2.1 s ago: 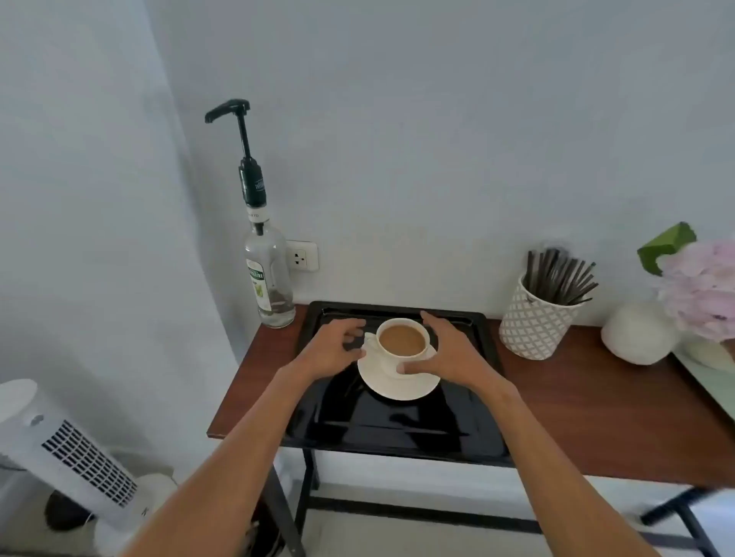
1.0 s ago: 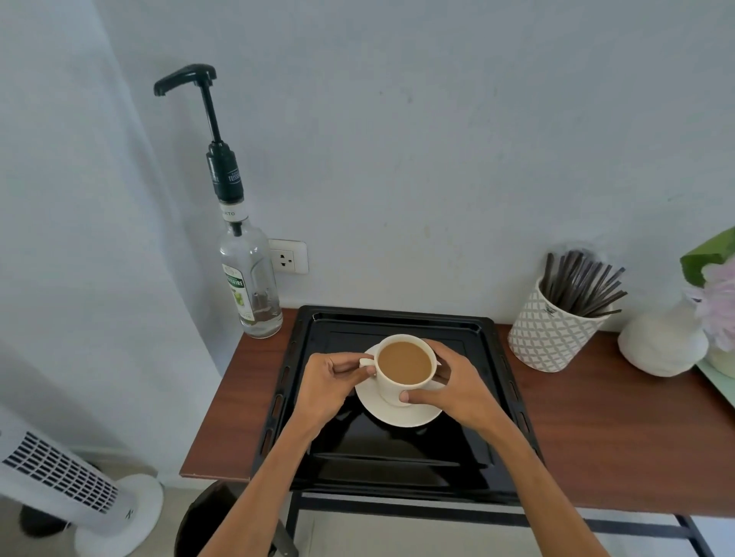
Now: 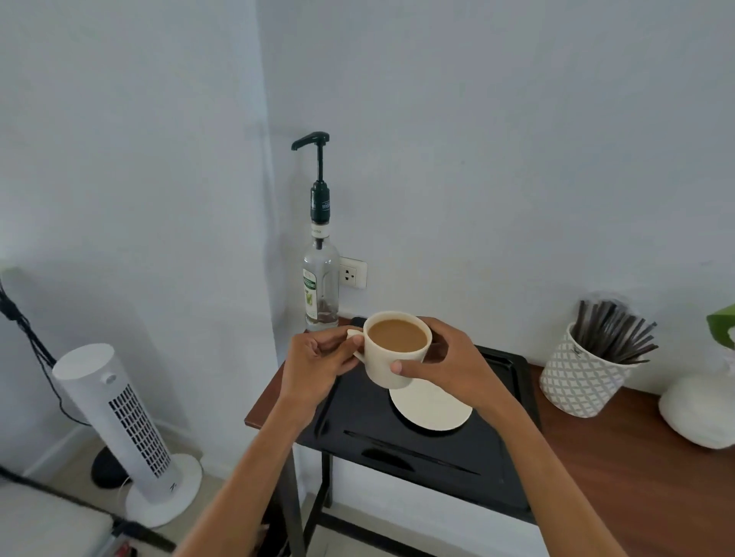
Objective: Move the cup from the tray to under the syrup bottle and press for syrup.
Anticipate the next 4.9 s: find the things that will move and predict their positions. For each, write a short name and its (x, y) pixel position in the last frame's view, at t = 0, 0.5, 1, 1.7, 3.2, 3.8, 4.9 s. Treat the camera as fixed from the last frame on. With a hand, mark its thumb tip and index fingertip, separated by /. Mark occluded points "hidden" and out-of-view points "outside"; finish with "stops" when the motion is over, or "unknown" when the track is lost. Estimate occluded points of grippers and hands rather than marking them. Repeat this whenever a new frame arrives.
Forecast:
white coffee cup: (394, 348) (336, 297) (286, 243) (280, 202) (277, 170) (279, 172) (272, 172)
left hand: (358, 337)/(365, 327) (301, 287)/(308, 277) (257, 237)/(261, 228) (257, 192)/(261, 183) (255, 160)/(255, 150) stops
right hand: (391, 368)/(398, 325) (335, 312)/(346, 275) (321, 258)/(321, 224) (290, 90)/(292, 146) (287, 96)/(292, 161) (290, 98)/(293, 161) (293, 92)/(293, 156)

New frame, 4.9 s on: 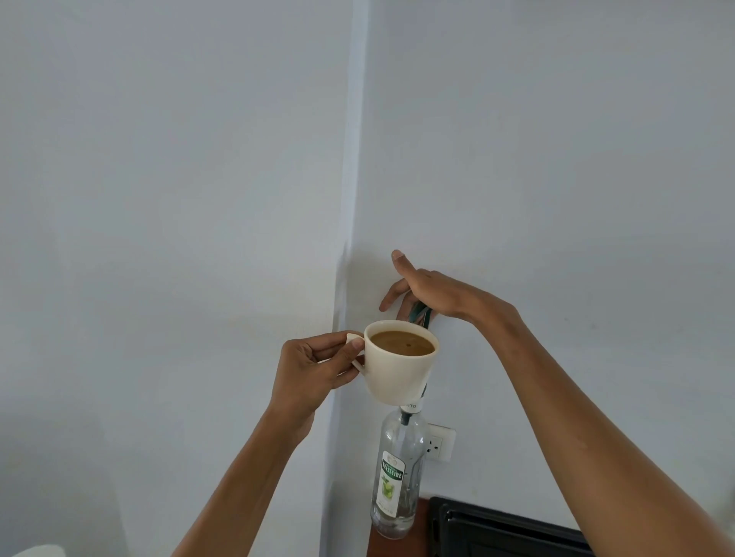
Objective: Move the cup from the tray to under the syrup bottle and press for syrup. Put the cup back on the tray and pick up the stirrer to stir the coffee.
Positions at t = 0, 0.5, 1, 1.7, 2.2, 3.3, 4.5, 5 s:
white coffee cup: (400, 361) (399, 360) (401, 358) (395, 366) (404, 380) outside outside outside
left hand: (360, 340)/(367, 330) (358, 340)/(364, 329) (359, 338)/(365, 328) (356, 346)/(363, 335) (363, 358)/(371, 349) (521, 555)/(518, 532) outside outside
right hand: (394, 249)/(378, 311) (392, 255)/(377, 315) (394, 258)/(381, 317) (397, 253)/(376, 314) (424, 233)/(392, 277) outside/(602, 548) outside outside

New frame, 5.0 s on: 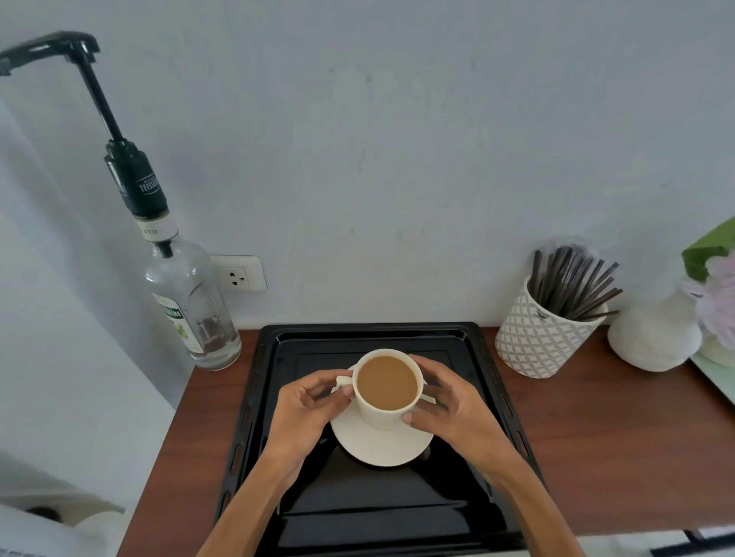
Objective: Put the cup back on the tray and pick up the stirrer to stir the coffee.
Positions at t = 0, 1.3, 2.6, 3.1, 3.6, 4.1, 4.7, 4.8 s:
brown stirrer: hidden hidden (456, 305) (400, 359) (419, 352) (427, 353) (409, 366) (396, 355)
right hand: (400, 415)/(405, 359) (607, 311)/(601, 308) (481, 259)/(466, 271) (402, 326)/(393, 347) (421, 316)/(418, 346) (429, 312)/(428, 344) (415, 326)/(414, 360) (407, 322)/(402, 351)

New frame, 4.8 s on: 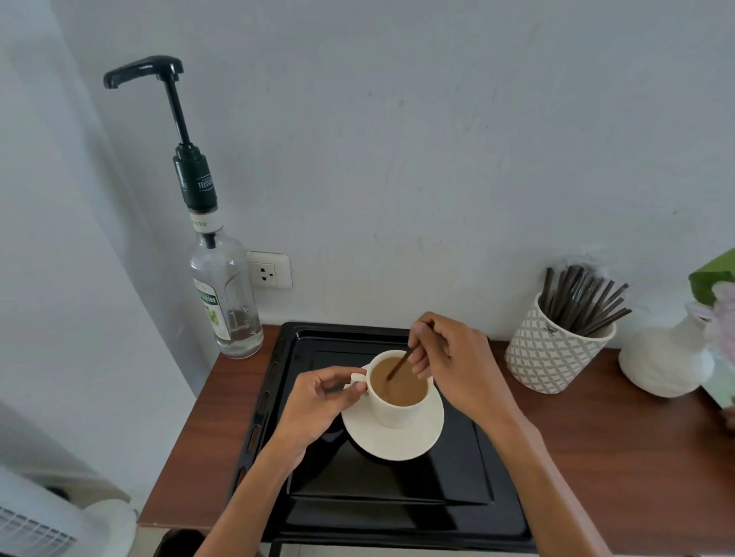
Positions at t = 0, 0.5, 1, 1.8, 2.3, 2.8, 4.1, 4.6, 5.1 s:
brown stirrer: (409, 353) (411, 349) (421, 346) (430, 372) (433, 375) (442, 373) (425, 351) (431, 353) (436, 371)
right hand: (421, 323)/(415, 349) (424, 320)/(417, 344) (433, 319)/(425, 343) (445, 339)/(438, 368) (442, 338)/(443, 371) (452, 336)/(448, 366) (439, 321)/(431, 345) (447, 322)/(438, 347) (455, 337)/(444, 364)

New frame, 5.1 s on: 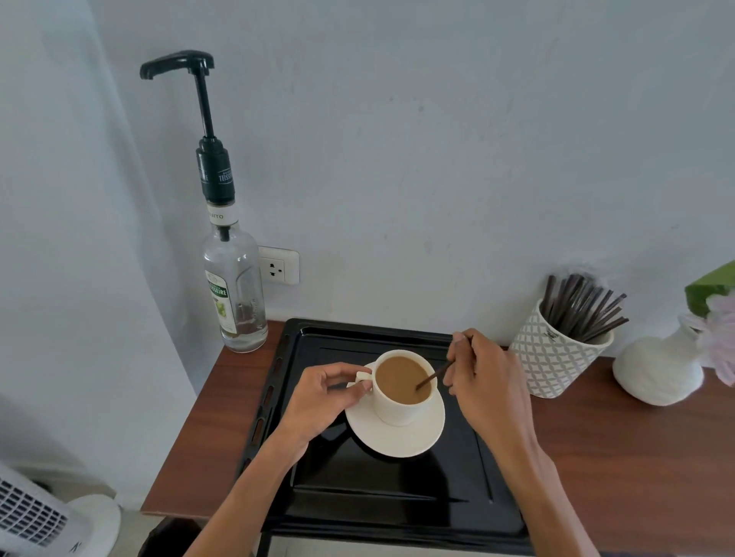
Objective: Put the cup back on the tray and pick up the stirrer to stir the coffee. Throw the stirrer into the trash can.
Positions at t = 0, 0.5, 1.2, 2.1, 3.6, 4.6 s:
brown stirrer: (442, 370) (438, 353) (458, 369) (65, 495) hidden hidden
left hand: (370, 384)/(374, 374) (366, 380)/(369, 369) (233, 414)/(234, 383) outside (167, 452)/(118, 412) (64, 553)/(64, 499)
right hand: (462, 338)/(451, 363) (472, 320)/(455, 342) (508, 354)/(481, 366) (103, 476)/(84, 488) (202, 535)/(207, 535) (124, 538)/(155, 513)

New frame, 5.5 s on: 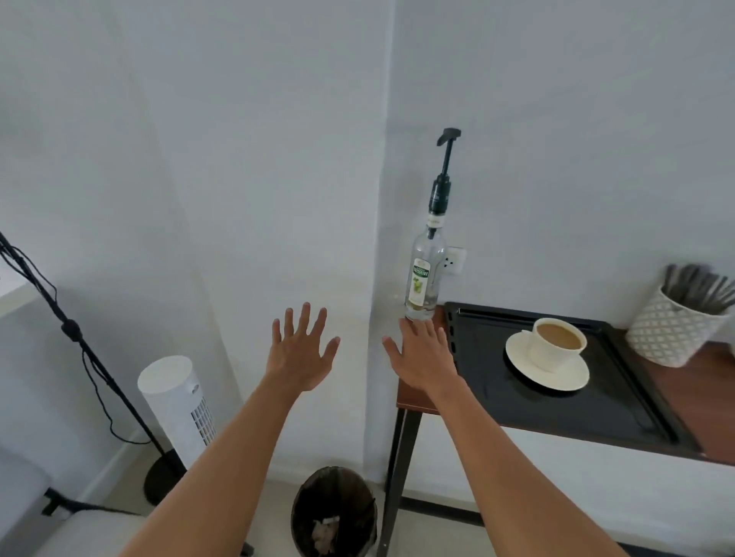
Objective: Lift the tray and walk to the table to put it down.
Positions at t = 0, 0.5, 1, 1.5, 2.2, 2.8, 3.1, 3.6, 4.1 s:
white coffee cup: (555, 343) (555, 343) (555, 343) (555, 343) (555, 343) (551, 360) (544, 370) (491, 403) (375, 502)
white saucer: (547, 366) (547, 366) (547, 366) (547, 366) (547, 366) (538, 391) (533, 402) (483, 434) (377, 531)
black tray: (557, 377) (557, 377) (557, 377) (557, 377) (560, 371) (563, 392) (564, 407) (518, 448) (406, 556)
left hand: (335, 336)/(321, 305) (458, 343)/(440, 311) (490, 339)/(476, 310) (472, 349)/(453, 326) (463, 341)/(450, 322) (453, 365)/(439, 344) (444, 387)/(425, 364) (386, 463)/(357, 438) outside
right hand: (387, 335)/(403, 316) (513, 340)/(521, 321) (612, 339)/(620, 328) (632, 377)/(637, 357) (633, 369)/(634, 349) (629, 376)/(623, 352) (619, 374)/(610, 348) (553, 375)/(540, 348) (446, 418)/(426, 388)

